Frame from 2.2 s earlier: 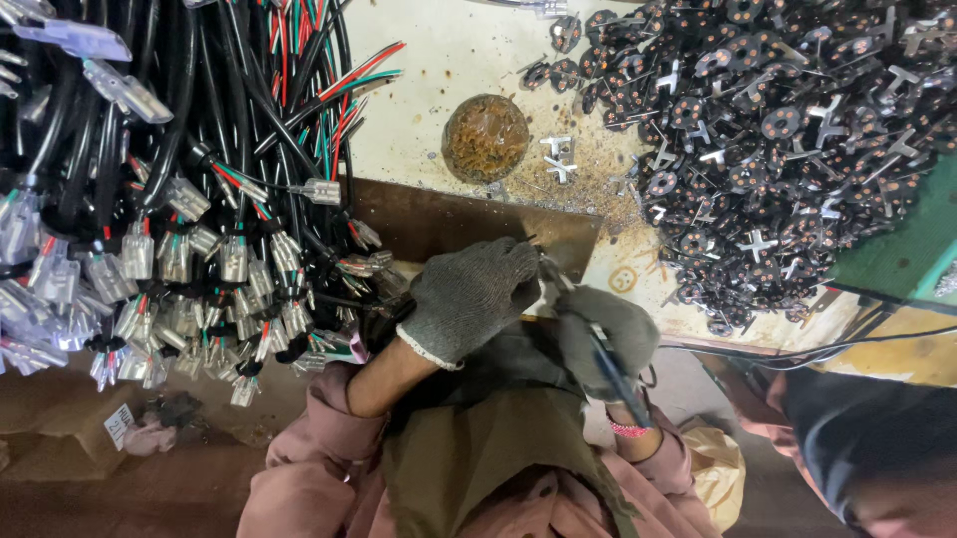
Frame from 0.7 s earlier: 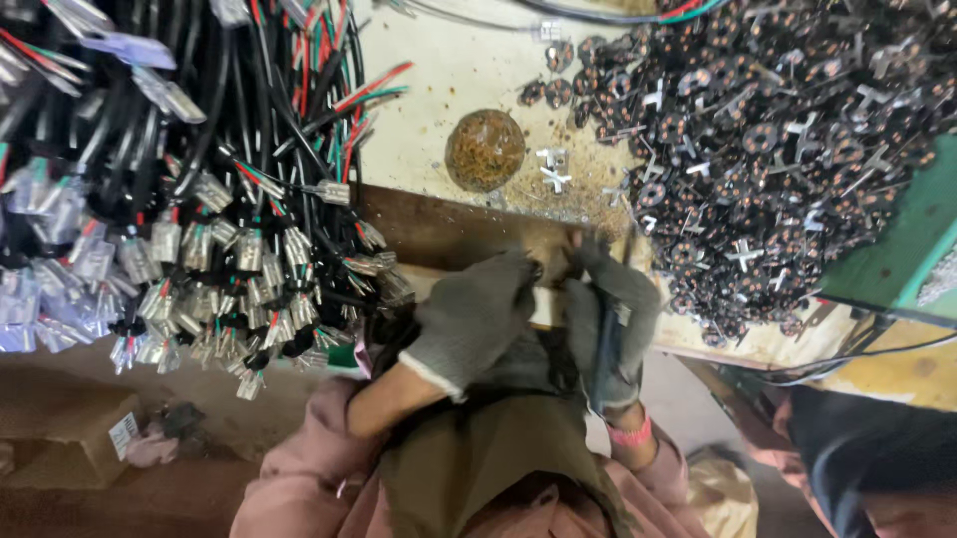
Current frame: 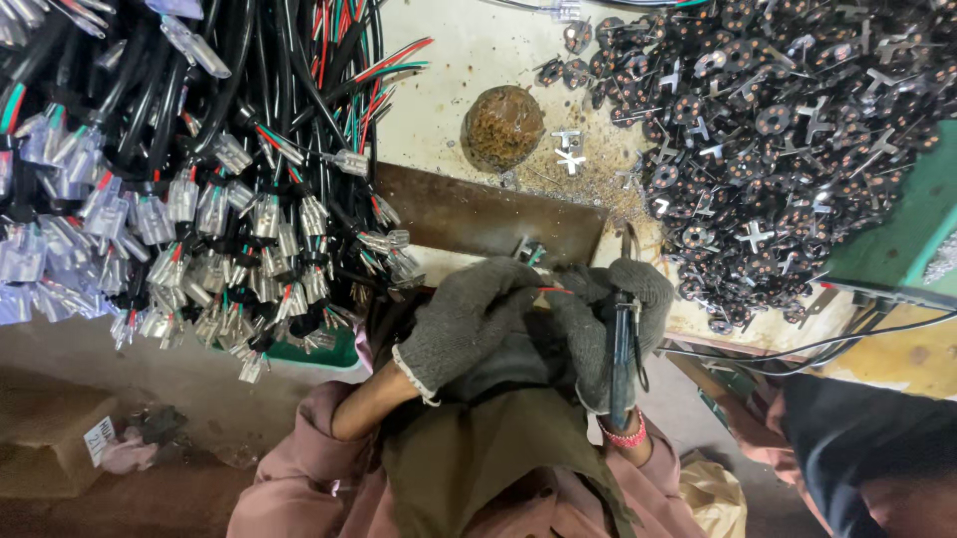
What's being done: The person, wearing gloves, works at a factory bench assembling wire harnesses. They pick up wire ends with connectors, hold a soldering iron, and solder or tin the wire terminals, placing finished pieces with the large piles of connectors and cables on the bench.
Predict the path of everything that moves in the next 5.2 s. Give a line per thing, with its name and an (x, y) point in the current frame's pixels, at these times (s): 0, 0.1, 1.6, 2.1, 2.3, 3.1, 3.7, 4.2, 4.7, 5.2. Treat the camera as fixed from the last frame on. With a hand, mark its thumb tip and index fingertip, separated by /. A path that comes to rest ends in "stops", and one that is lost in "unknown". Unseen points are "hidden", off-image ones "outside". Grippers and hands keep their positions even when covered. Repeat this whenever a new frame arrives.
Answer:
blue-handled soldering iron: (622, 341) (625, 344) (624, 338) (595, 328) (596, 329) (596, 324) (606, 347) (596, 351) (602, 344) (605, 346)
black cable with red and green wires: (541, 287) (542, 285) (460, 152) (539, 282) (544, 258) (545, 260) (546, 254) (411, 293) stops
small round black contact disc: hidden hidden (575, 265) (553, 256) (551, 255) (553, 259) (553, 252) (552, 253) (554, 250) hidden
left hand: (527, 300)/(534, 280) (528, 299)/(533, 281) (494, 181)/(485, 170) (533, 291)/(535, 275) (539, 272)/(536, 255) (538, 279)/(533, 256) (540, 263)/(530, 257) (541, 283)/(542, 259) (545, 265)/(537, 259) (542, 264)/(533, 261)
right hand: (587, 319)/(589, 278) (558, 305)/(582, 280) (582, 283)/(623, 276) (556, 286)/(580, 259) (562, 279)/(583, 255) (551, 274)/(576, 250) (576, 309)/(587, 306) (567, 311)/(579, 304) (570, 322)/(584, 299) (571, 323)/(586, 305)

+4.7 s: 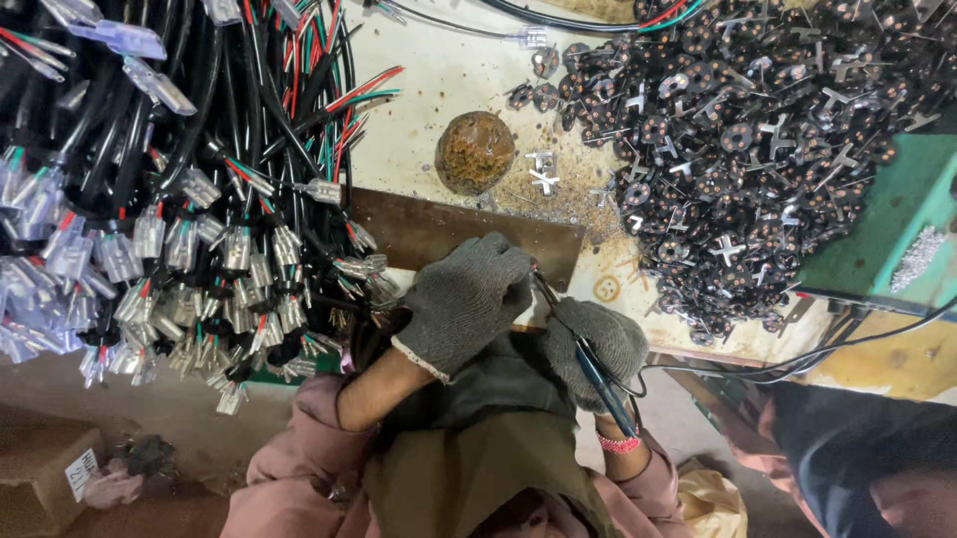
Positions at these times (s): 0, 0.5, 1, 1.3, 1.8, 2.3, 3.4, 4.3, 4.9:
blue-handled soldering iron: (586, 359) (589, 360) (585, 367) (589, 358) (593, 365) (600, 362) (644, 272) (621, 298) (624, 291)
small round black contact disc: (534, 267) hidden hidden hidden hidden hidden (507, 252) (504, 245) (507, 240)
small round black contact disc: hidden hidden hidden hidden hidden hidden hidden (593, 210) (561, 235)
left hand: (525, 283)/(517, 276) (523, 281)/(514, 279) (524, 299)/(523, 278) (523, 289)/(518, 280) (523, 300)/(521, 282) (523, 298)/(522, 281) (497, 262)/(490, 264) (494, 260)/(485, 254) (497, 253)/(487, 245)
right hand: (554, 337)/(566, 314) (555, 338)/(569, 320) (560, 337)/(572, 321) (559, 334)/(570, 318) (562, 341)/(573, 324) (562, 335)/(573, 317) (601, 225)/(613, 213) (595, 236)/(631, 221) (571, 238)/(615, 217)

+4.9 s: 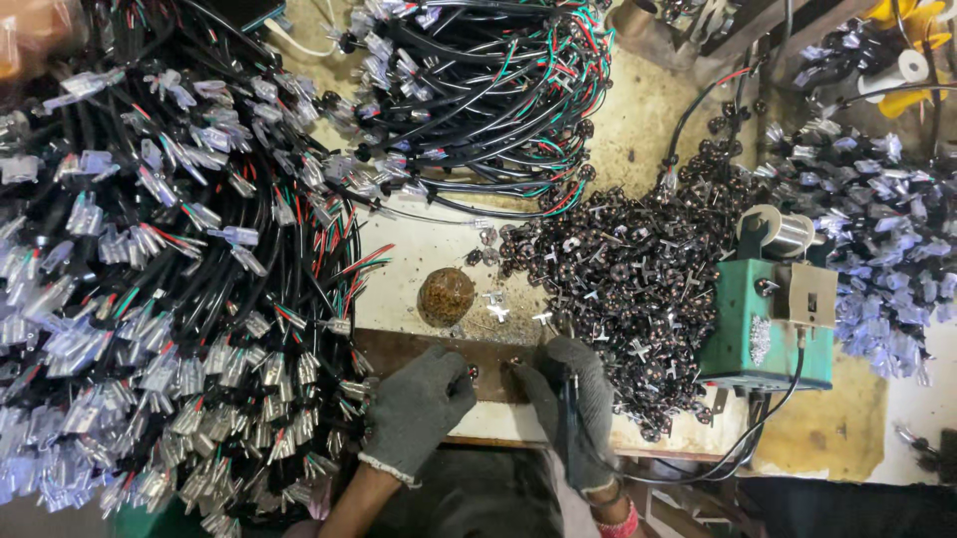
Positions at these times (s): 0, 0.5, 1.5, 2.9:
blue-handled soldering iron: (570, 400) (543, 403) (579, 474) (565, 435)
small round black contact disc: (473, 372) (472, 372) (494, 397) hidden
left hand: (466, 384)/(457, 378) (465, 388)/(459, 378) (486, 411)/(484, 403) (235, 295)/(227, 276)
right hand: (523, 363)/(551, 341) (515, 365)/(529, 339) (556, 418)/(559, 409) (541, 385)/(561, 378)

